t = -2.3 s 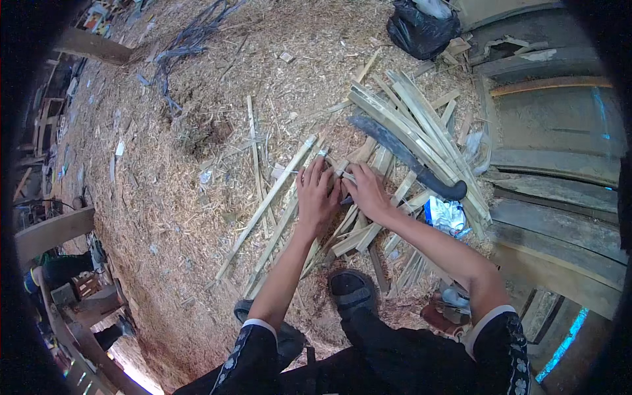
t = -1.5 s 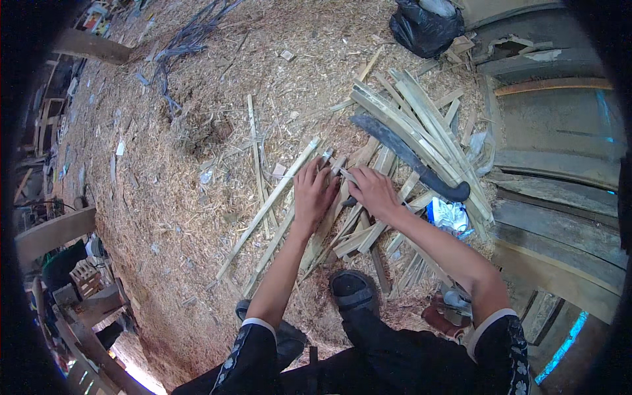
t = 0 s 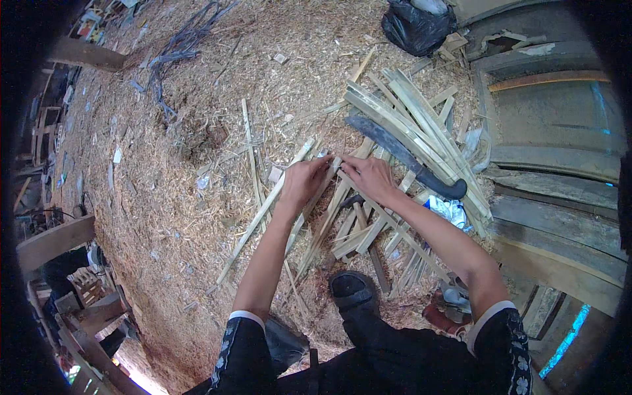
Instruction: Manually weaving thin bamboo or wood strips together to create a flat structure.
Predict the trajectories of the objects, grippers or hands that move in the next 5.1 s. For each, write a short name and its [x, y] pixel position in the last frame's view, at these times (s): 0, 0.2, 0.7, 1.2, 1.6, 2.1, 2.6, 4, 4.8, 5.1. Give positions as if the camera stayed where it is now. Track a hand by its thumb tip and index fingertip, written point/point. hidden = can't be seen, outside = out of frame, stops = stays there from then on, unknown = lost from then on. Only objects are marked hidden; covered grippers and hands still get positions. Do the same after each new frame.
thin bamboo cross strip with tied slats: [331, 166] [331, 165] [333, 161] [310, 146] [321, 145] [315, 143] [303, 67] [141, 112] [212, 109] [202, 107]
flat bamboo slat: [307, 210] [307, 210] [307, 210] [307, 210] [307, 210] [307, 210] [320, 190] [178, 241] [239, 227] [231, 218]
left hand: [325, 171]/[330, 157] [320, 172]/[329, 161] [320, 166]/[326, 153] [299, 154]/[301, 135] [306, 147]/[313, 131] [295, 146]/[306, 128] [275, 71]/[281, 48] [146, 143]/[123, 83] [201, 135]/[200, 110] [195, 136]/[198, 113]
right hand: [344, 167]/[340, 156] [343, 170]/[340, 160] [338, 177]/[337, 155] [321, 160]/[313, 138] [339, 154]/[334, 128] [308, 197]/[300, 186] [317, 151]/[326, 144] [224, 157]/[219, 150] [260, 168]/[252, 145] [253, 163]/[249, 137]

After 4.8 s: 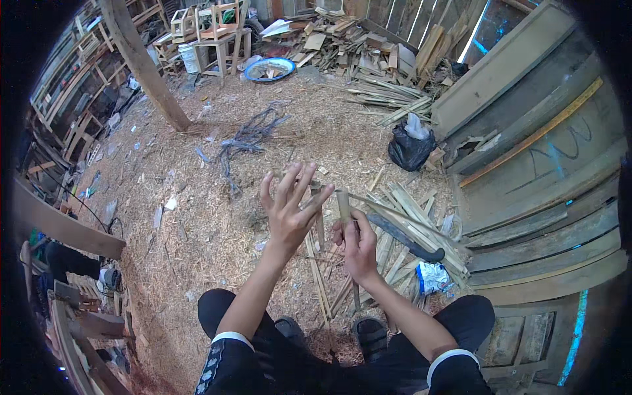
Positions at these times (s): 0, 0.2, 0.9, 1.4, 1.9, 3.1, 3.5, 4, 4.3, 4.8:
thin bamboo cross strip with tied slats: [334, 191] [332, 188] [337, 189] [330, 190] [332, 189] [324, 177] [325, 173] [318, 184] [317, 181] [329, 186]
flat bamboo slat: [349, 232] [345, 229] [341, 229] [336, 228] [339, 225] [338, 213] [338, 210] [344, 206] [341, 209] [337, 211]
white tying string: hidden hidden hidden hidden hidden [312, 179] [312, 174] [323, 186] stops
left hand: [322, 200]/[332, 189] [320, 200]/[333, 190] [321, 200]/[325, 190] [318, 194]/[319, 189] [318, 194]/[320, 188] [317, 189]/[307, 182] [315, 185]/[309, 180] [321, 197]/[317, 194] [318, 191]/[316, 187] [320, 192]/[318, 188]
right hand: [346, 220]/[339, 211] [343, 217]/[337, 208] [334, 215]/[329, 204] [329, 214]/[324, 205] [328, 211]/[324, 203] [340, 212]/[334, 210] [338, 210]/[332, 209] [342, 203]/[339, 199] [337, 207]/[337, 198] [330, 205]/[329, 196]

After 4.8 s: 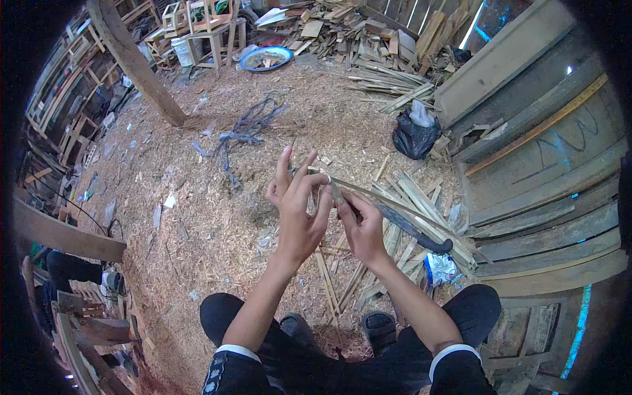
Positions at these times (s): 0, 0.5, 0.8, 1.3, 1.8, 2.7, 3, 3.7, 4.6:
thin bamboo cross strip with tied slats: [336, 181] [337, 182] [334, 182] [321, 169] [322, 169] [312, 173] [317, 172] [303, 174] [302, 158]
flat bamboo slat: [347, 208] [348, 213] [345, 209] [317, 202] [319, 205] [330, 208] [333, 208] [320, 205] [322, 196]
white tying string: [329, 179] [323, 175] [319, 173] [313, 169] [309, 161] [326, 181] [334, 180] [319, 170] [323, 162]
left hand: [327, 188]/[325, 183] [323, 190]/[324, 184] [323, 189]/[324, 186] [302, 181]/[302, 176] [299, 184]/[300, 176] [314, 187]/[316, 182] [319, 186]/[322, 180] [304, 175]/[305, 167] [300, 176]/[301, 170]
right hand: [338, 200]/[335, 190] [334, 204]/[332, 193] [333, 200]/[332, 191] [320, 184]/[314, 176] [318, 182]/[311, 180] [346, 182]/[341, 163] [342, 178]/[337, 171] [335, 165]/[332, 163] [340, 160]/[341, 157]

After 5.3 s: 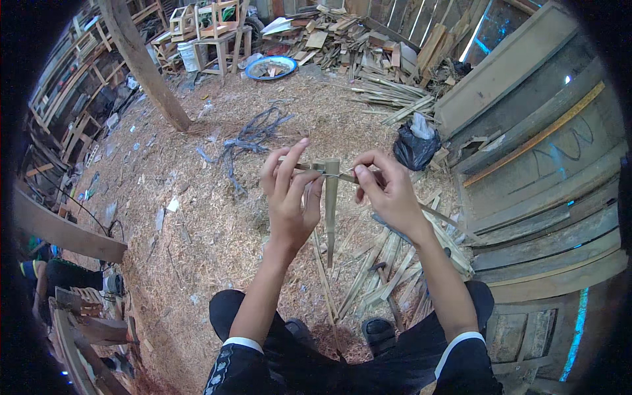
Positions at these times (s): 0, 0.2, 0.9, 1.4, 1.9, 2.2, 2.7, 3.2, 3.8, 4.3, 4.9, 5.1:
right hand: [359, 170]/[356, 171] [360, 169]/[356, 167] [332, 175]/[332, 168] [339, 186]/[337, 164] [342, 183]/[343, 161] [341, 180]/[339, 163] [348, 178]/[347, 165] [347, 177]/[349, 167] [348, 177]/[352, 170] [344, 179]/[343, 166] stops

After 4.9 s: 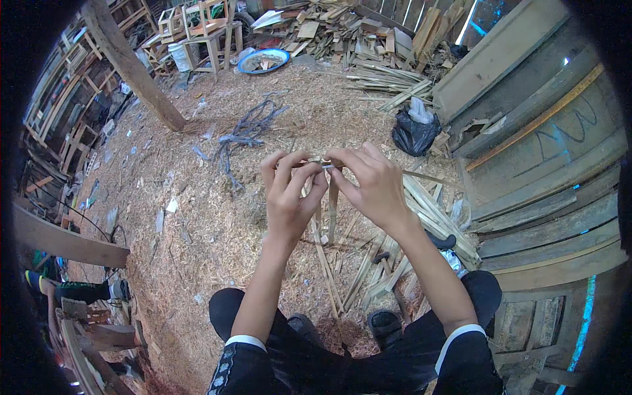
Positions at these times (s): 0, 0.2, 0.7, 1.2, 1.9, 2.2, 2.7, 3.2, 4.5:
thin bamboo cross strip with tied slats: [316, 160] [317, 161] [310, 155] [317, 163] [320, 165] [324, 169] [324, 183] [325, 184] [310, 202]
white tying string: [328, 167] [329, 168] [326, 164] [335, 170] [342, 172] [346, 178] [343, 187] [339, 185] [324, 191]
left hand: [318, 177]/[316, 169] [317, 177]/[316, 168] [310, 169]/[307, 167] [312, 174]/[310, 170] [320, 182]/[314, 179] [325, 183]/[319, 190] [332, 191]/[322, 200] [332, 189]/[316, 201] [316, 193]/[309, 198]
right hand: [335, 173]/[331, 154] [337, 172]/[331, 153] [347, 162]/[349, 158] [352, 162]/[360, 165] [351, 173]/[366, 172] [354, 177]/[367, 175] [347, 177]/[350, 177] [338, 182]/[334, 185] [324, 181]/[325, 180]

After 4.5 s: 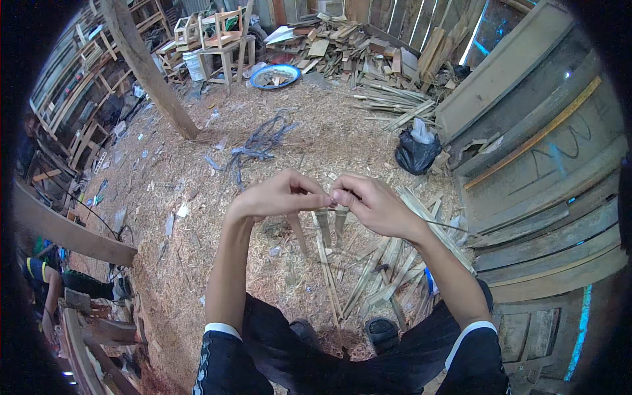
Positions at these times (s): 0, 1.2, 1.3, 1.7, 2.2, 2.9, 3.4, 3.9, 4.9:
thin bamboo cross strip with tied slats: [320, 213] [363, 265] [366, 266] [365, 263] [367, 271] [360, 271] [361, 271] [362, 266] [362, 266]
flat bamboo slat: [340, 222] [356, 229] [356, 230] [358, 228] [358, 226] [352, 232] [348, 223] stops
white tying string: [333, 204] [380, 254] [381, 254] [384, 249] [386, 236] [385, 230] [381, 221] [367, 218] [346, 254]
left hand: [326, 206]/[319, 210] [368, 248]/[364, 250] [370, 248]/[365, 252] [369, 248]/[367, 252] [369, 245]/[371, 246] [366, 227]/[360, 218] [372, 252]/[373, 249] [362, 238]/[372, 244] [354, 229]/[361, 234]
right hand: [333, 195]/[334, 195] [390, 250]/[401, 243] [392, 251]/[404, 244] [399, 242]/[397, 246] [383, 233]/[373, 226] [366, 247]/[356, 244] [369, 231]/[364, 226] [372, 231]/[367, 238] [379, 236]/[365, 233]

